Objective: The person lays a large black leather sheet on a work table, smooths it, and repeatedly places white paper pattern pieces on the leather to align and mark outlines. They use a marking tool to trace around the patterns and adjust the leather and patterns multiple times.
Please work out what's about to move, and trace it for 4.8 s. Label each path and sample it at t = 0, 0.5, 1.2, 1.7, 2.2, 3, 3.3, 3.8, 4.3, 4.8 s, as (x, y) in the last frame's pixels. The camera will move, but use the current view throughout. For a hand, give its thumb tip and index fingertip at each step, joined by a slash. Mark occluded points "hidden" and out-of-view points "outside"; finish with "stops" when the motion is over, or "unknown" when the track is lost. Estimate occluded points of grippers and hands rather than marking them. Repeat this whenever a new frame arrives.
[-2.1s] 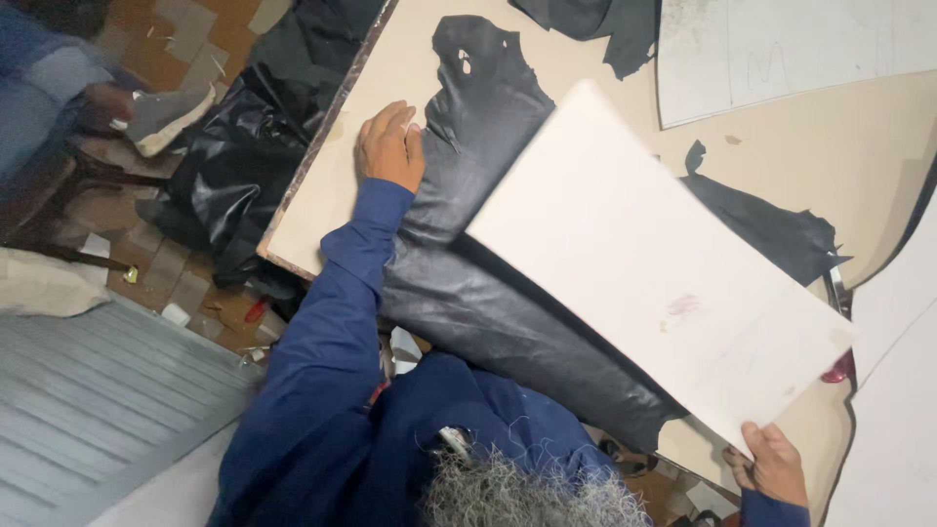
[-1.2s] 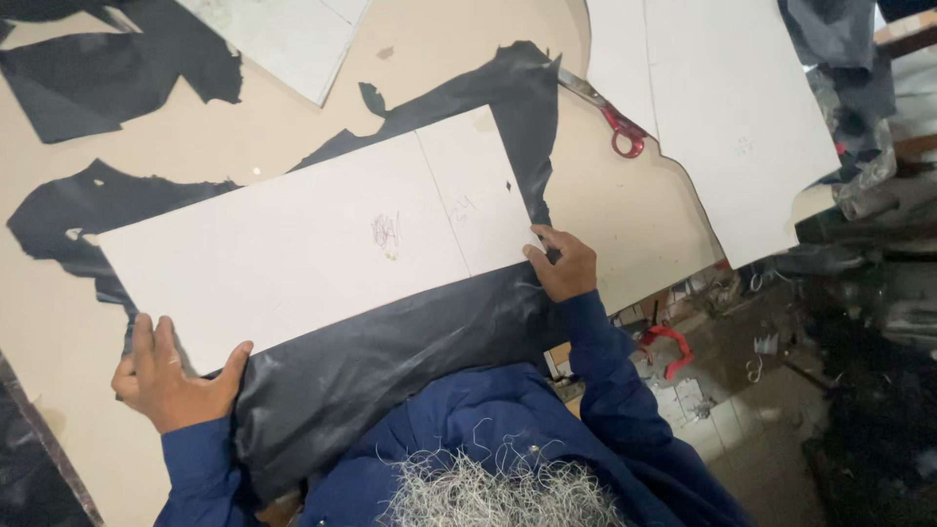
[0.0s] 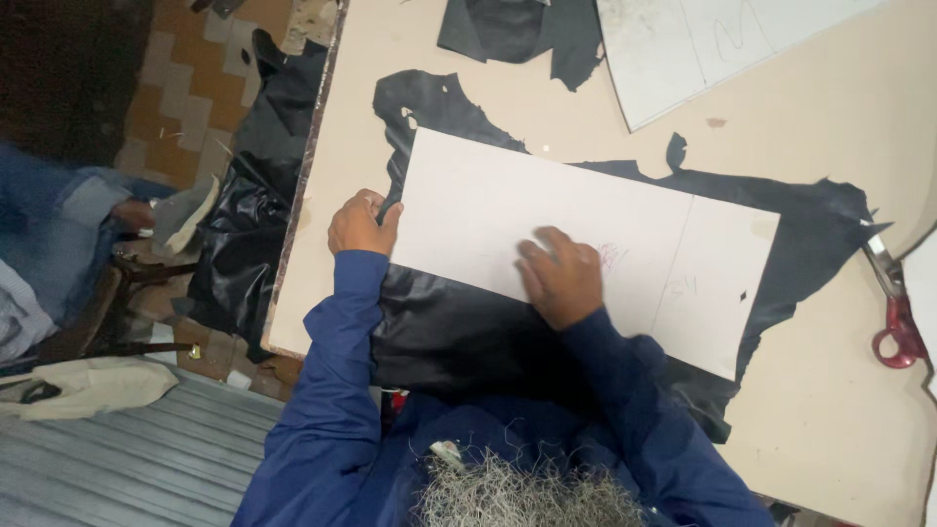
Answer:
rectangular white paper pattern: (581, 249) (584, 239) (561, 238) (567, 235) (567, 238) (569, 216) (580, 213) (572, 207) (557, 225) (560, 223)
left hand: (397, 207)/(379, 202) (373, 195)/(369, 206) (473, 196)/(450, 149) (481, 192)/(452, 137) (482, 191)/(451, 137) (520, 197)/(503, 141) (520, 195)/(503, 140) (506, 198)/(487, 145) stops
right hand: (525, 263)/(528, 245) (420, 220)/(416, 187) (582, 248)/(581, 231) (689, 323)/(712, 307) (689, 323)/(711, 309) (746, 356)/(756, 355) (745, 353)/(753, 354) (724, 348)/(734, 345) (710, 349)/(716, 348) (716, 350)/(727, 350)

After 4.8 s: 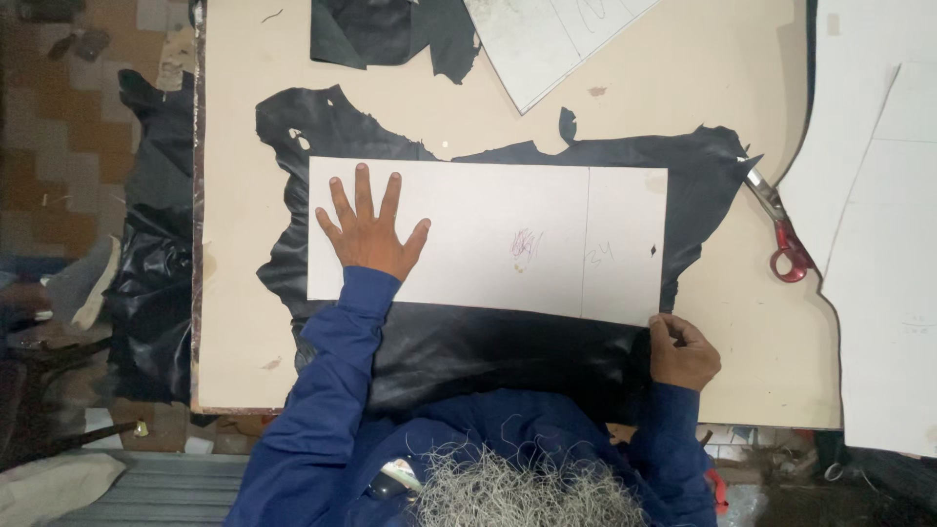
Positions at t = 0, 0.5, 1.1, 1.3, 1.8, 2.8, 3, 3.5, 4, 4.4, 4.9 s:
rectangular white paper pattern: (486, 237) (304, 226) (66, 183) (202, 176) (421, 202) (471, 210) (424, 208) (219, 268) (312, 236) (284, 271) (70, 403)
small white marking chalk: hidden (472, 220) (308, 160) (340, 164) (658, 151) (670, 317) (647, 270) (581, 291) (524, 309) (605, 270) (544, 236)
left hand: (424, 226)/(394, 178) (406, 231)/(375, 191) (407, 230)/(378, 196) (413, 229)/(382, 195) (404, 226)/(381, 192) (410, 222)/(389, 190) (398, 226)/(377, 183) (324, 233)/(359, 181) (317, 262)/(356, 198) (340, 240)/(334, 216) (398, 251)/(372, 221)
right hand: (656, 320)/(666, 318) (474, 227)/(466, 210) (318, 164)/(312, 156) (353, 166)/(349, 160) (658, 154)/(657, 145) (671, 313)/(680, 310) (637, 269)/(646, 261) (310, 292)/(310, 282) (526, 314)/(520, 303) (603, 283)/(603, 269) (311, 318)/(303, 318)

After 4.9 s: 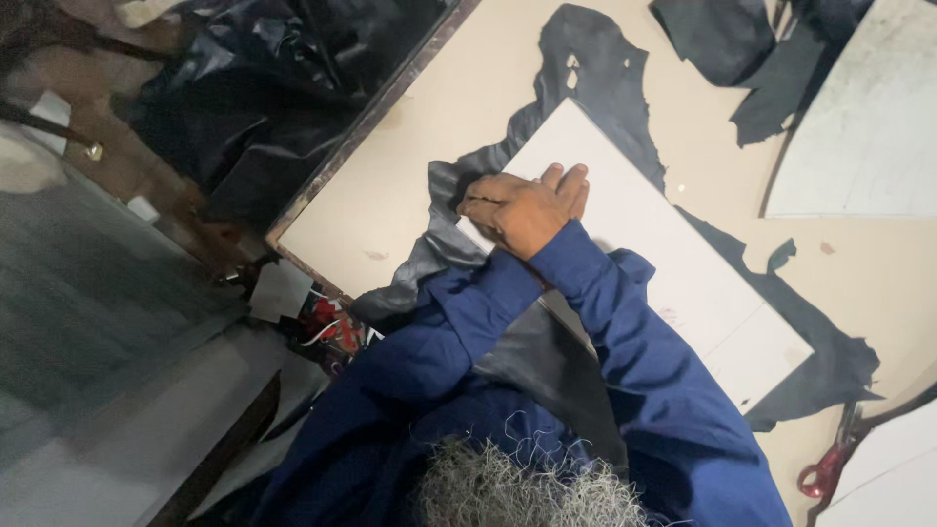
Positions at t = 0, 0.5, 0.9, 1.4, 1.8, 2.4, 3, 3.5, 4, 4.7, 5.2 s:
rectangular white paper pattern: (644, 256) (612, 269) (631, 267) (648, 242) (814, 364) (865, 454) stops
large black leather sheet: (549, 351) (549, 351) (549, 351) (549, 351) (549, 351) (580, 287) (626, 357) (665, 250) (693, 222) (809, 204) (811, 187)
small white marking chalk: (721, 328) (715, 268) (710, 217) hidden hidden hidden hidden hidden hidden hidden hidden
left hand: (575, 215)/(583, 172) (564, 244)/(570, 188) (573, 251)/(584, 191) (600, 201)/(625, 149) (467, 144)/(464, 115) (536, 87)/(505, 40) (594, 80)/(576, 58) (569, 108)/(539, 86) (506, 154)/(500, 133) (648, 197)/(662, 129) (829, 352)/(868, 315)
right hand: (490, 211)/(475, 201) (540, 142)/(525, 129) (706, 226)/(709, 213) (703, 381)/(697, 381) (770, 495)/(774, 491) (746, 407)/(746, 405) (909, 462)/(900, 459) (759, 390)/(759, 393) (656, 371)/(651, 386) (703, 433)/(701, 442) (747, 454)/(788, 469)

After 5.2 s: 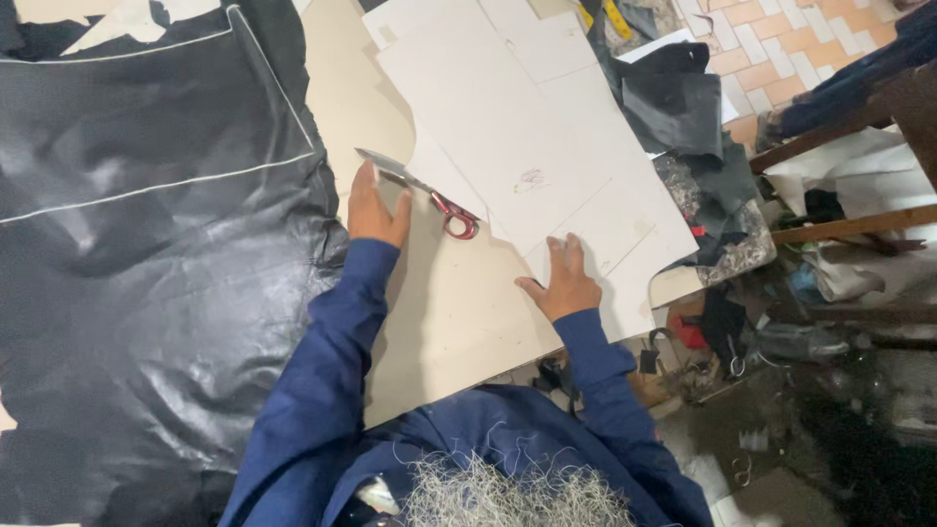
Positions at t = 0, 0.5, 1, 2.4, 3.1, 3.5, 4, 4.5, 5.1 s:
rectangular white paper pattern: (520, 146) (533, 130) (516, 181) (458, 208) stops
large black leather sheet: (146, 249) (146, 249) (146, 249) (146, 249) (146, 249) (146, 249) (146, 249) (152, 270) (128, 244)
white paper pattern with curved cutouts: (593, 271) (593, 271) (548, 220) (327, 272) (290, 292) (291, 291) (254, 320) (271, 322) (186, 424)
left hand: (407, 200)/(368, 162) (473, 219)/(450, 215) (495, 238)/(474, 228) (56, 387)/(57, 373) (153, 418)/(111, 396) (151, 414)/(109, 392) (92, 433)/(50, 442) (96, 434)/(67, 446) outside
right hand: (520, 287)/(553, 245) (560, 283)/(565, 260) (567, 283)/(570, 264) (414, 297)/(418, 300) (413, 304)/(421, 325) (416, 306)/(424, 325) (265, 367)/(243, 360) (176, 396)/(156, 382) (181, 362)/(187, 330)

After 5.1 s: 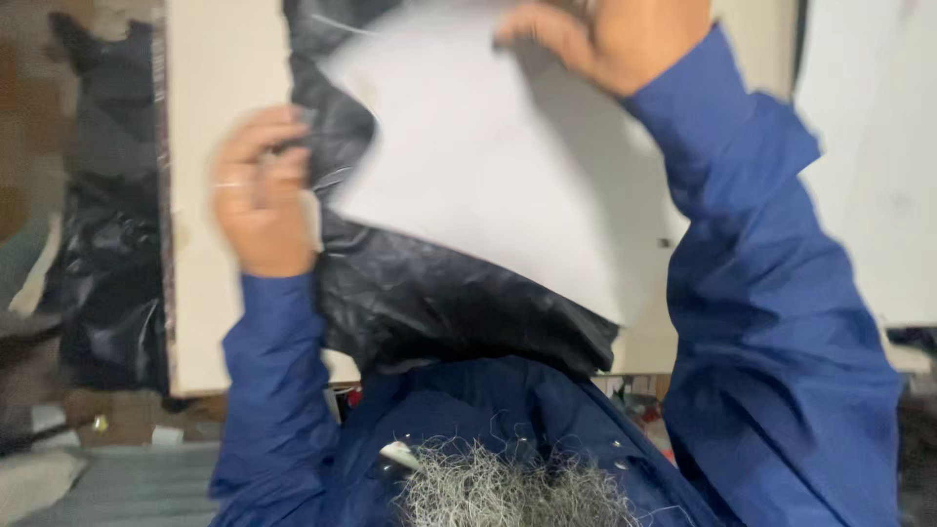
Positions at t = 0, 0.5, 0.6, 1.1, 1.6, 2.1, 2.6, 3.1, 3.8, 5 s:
large black leather sheet: (439, 278) (439, 278) (439, 278) (439, 278) (439, 278) (439, 278) (439, 278) outside outside outside
white paper pattern with curved cutouts: (490, 154) outside outside (393, 9) (422, 20) (438, 52) (433, 63) (426, 28) (444, 19) (427, 44)
left hand: (295, 160)/(285, 147) (229, 117)/(251, 47) (218, 100)/(237, 22) (273, 119)/(214, 64) (283, 115)/(224, 104) (550, 69)/outside (539, 76)/outside (614, 134)/(627, 77) (641, 167)/(680, 102) (619, 174)/(658, 107)

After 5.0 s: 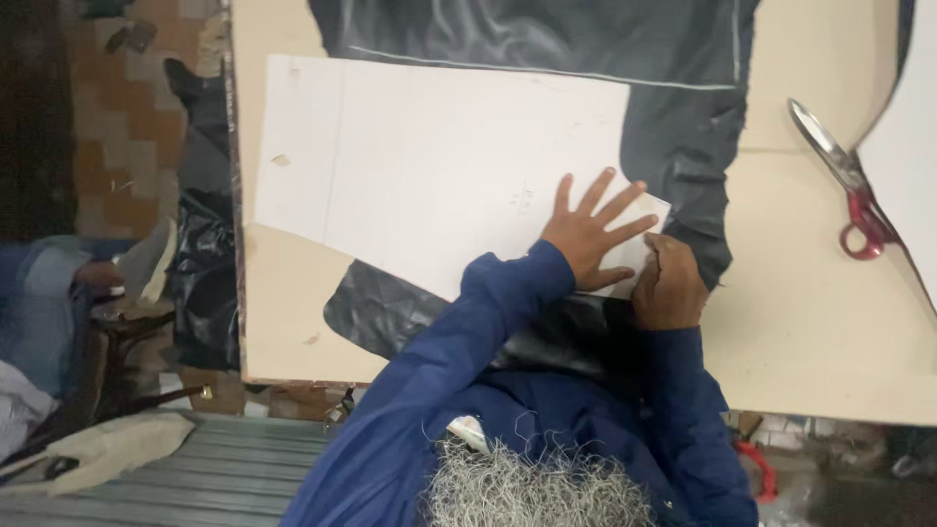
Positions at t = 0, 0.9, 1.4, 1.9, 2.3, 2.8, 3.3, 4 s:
white paper pattern with curved cutouts: (454, 179) (444, 175) (444, 172) (463, 172) (502, 178) (456, 162) (456, 160) (482, 164)
left hand: (623, 272)/(648, 215) (275, 199)/(251, 184) (309, 208)/(262, 204) (356, 220)/(347, 200) (479, 264)/(482, 237) (380, 238)/(365, 237) (382, 234)/(367, 241) (392, 234)/(372, 250)
right hand: (660, 250)/(655, 239) (638, 241)/(637, 192) (646, 231)/(644, 184) (642, 228)/(639, 183) (644, 238)/(643, 192) (650, 236)/(669, 182) (649, 244)/(670, 191) (641, 253)/(668, 206)

